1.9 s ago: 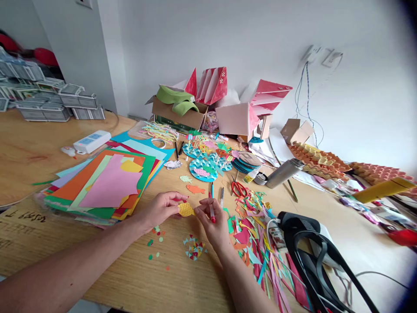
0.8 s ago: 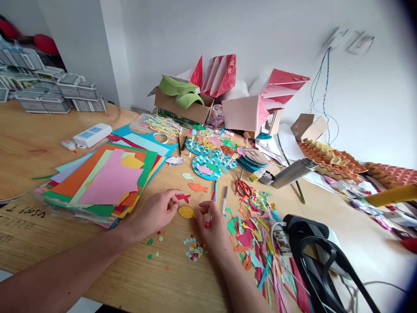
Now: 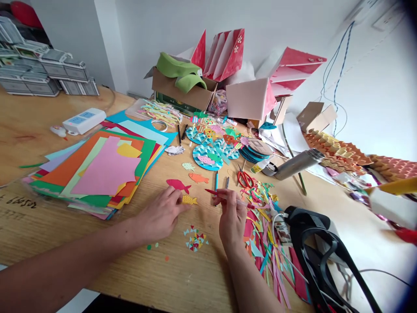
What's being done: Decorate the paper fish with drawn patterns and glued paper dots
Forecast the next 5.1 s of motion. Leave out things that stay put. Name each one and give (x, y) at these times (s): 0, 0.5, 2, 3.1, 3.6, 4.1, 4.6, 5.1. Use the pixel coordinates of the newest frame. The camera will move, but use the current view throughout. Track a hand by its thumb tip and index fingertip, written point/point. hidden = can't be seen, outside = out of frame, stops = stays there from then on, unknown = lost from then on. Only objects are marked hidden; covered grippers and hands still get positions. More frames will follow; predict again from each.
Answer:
yellow paper fish: (188, 200) (188, 201) (188, 203) (182, 205) (186, 204) (187, 199) (187, 200) (205, 183)
red pen: (218, 194) (221, 202) (217, 203) (202, 208) (205, 206) (212, 204) (214, 205) (227, 190)
left hand: (176, 211)/(192, 208) (176, 210)/(191, 208) (177, 215)/(189, 211) (174, 205)/(176, 205) (177, 201)/(182, 194) (179, 195)/(185, 188) (179, 196)/(185, 185) (176, 187)/(180, 175)
right hand: (233, 191)/(216, 193) (212, 193)/(206, 192) (203, 199)/(207, 201) (195, 208)/(191, 196) (200, 203)/(194, 193) (200, 199)/(200, 192) (199, 200)/(202, 192) (216, 184)/(217, 178)

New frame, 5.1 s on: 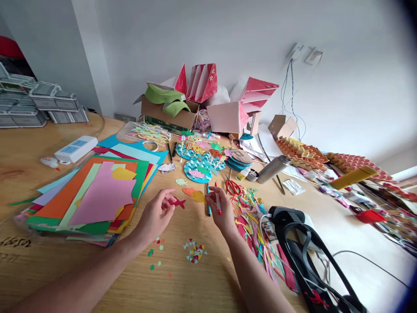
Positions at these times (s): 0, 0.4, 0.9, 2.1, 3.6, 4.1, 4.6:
yellow paper fish: (198, 197) (197, 182) stops
red pen: (218, 200) (209, 181) (214, 184) (190, 214) (193, 215) (186, 207) (189, 207)
black headset: (306, 254) (306, 254) (306, 254) (306, 254) outside (382, 268) (369, 261)
left hand: (173, 204)/(175, 192) (173, 203)/(176, 194) (174, 202)/(176, 193) (194, 227)/(181, 228) (197, 228)/(182, 230) (189, 216)/(178, 223) (189, 217)/(181, 224)
right hand: (208, 196)/(208, 190) (206, 182)/(201, 175) (213, 185)/(208, 177) (279, 269)/(281, 261) outside (361, 257)/(363, 265) (328, 252)/(320, 232)

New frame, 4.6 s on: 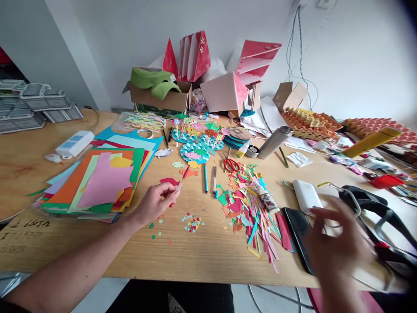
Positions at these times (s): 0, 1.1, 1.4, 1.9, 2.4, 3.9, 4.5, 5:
red pen: (180, 184) (187, 185) (197, 180) (197, 176) (199, 183) (193, 189) (212, 180) (201, 188)
orange paper fish: (190, 172) (190, 172) (190, 172) (186, 174) (188, 183) (193, 178) (194, 179) (189, 186)
left hand: (180, 192)/(175, 200) (161, 187)/(166, 189) (162, 193)/(168, 194) (162, 192)/(168, 191) (161, 191)/(167, 191) (163, 197)/(175, 196) (163, 196)/(173, 198) (159, 191)/(167, 189)
right hand: (321, 213)/(315, 196) (188, 195)/(178, 186) (196, 188)/(187, 181) (196, 184)/(188, 178) (195, 188)/(192, 189) (195, 199)/(182, 189) (206, 179)/(201, 176) (196, 189)/(190, 188)

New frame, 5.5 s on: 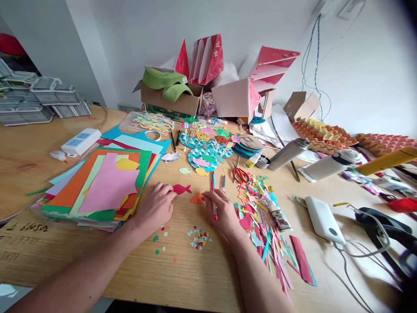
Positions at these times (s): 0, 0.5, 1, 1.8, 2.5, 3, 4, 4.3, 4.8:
red pen: (214, 201) (214, 201) (201, 206) (203, 198) (215, 196) (222, 191) (178, 176) stops
red paper fish: (180, 189) (180, 189) (180, 189) (186, 192) (192, 192) stops
orange paper fish: (197, 199) (193, 203) (183, 205) (186, 203) (181, 199) (177, 196) (183, 201) stops
left hand: (168, 200)/(177, 198) (169, 202)/(180, 196) (171, 204)/(182, 199) (175, 207)/(183, 212) (171, 202)/(176, 207) (167, 196)/(171, 199) (172, 207)/(177, 210) (171, 204)/(178, 207) (171, 205)/(179, 207)
right hand: (208, 198)/(202, 197) (206, 198)/(200, 194) (194, 205)/(188, 201) (203, 202)/(192, 192) (211, 199)/(203, 189) (213, 192)/(212, 181) (225, 169)/(225, 169) (274, 186)/(277, 189) (283, 213)/(284, 220)

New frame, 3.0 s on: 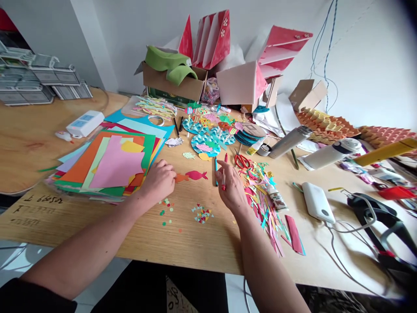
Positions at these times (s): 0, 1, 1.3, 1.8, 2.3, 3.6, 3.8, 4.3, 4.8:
red pen: (225, 171) (181, 159) stops
white glue bottle: (277, 199) (277, 199) (277, 199) (281, 195) (289, 163) (228, 165) (220, 166) (203, 164) (198, 167)
left hand: (172, 178)/(175, 181) (176, 187)/(181, 191) (176, 185)/(182, 188) (175, 185)/(182, 188) (175, 180)/(185, 180) (169, 181)/(179, 186) (169, 181)/(178, 186) (166, 181)/(173, 185) (166, 183)/(174, 187)
right hand: (217, 173)/(215, 163) (228, 153)/(227, 154) (274, 171)/(277, 173) (280, 195)/(281, 202) (292, 163)/(287, 161) unknown

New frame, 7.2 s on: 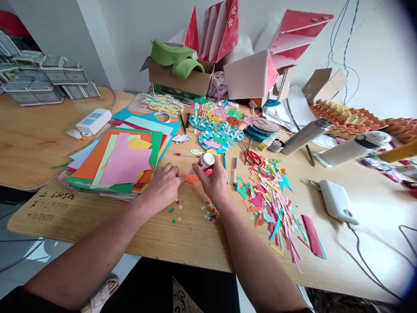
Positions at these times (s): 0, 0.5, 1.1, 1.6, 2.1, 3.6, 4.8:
right hand: (194, 165)/(200, 161) (199, 160)/(204, 160) (200, 162)/(204, 163) (194, 167)/(200, 166) (202, 161)/(207, 161) stops

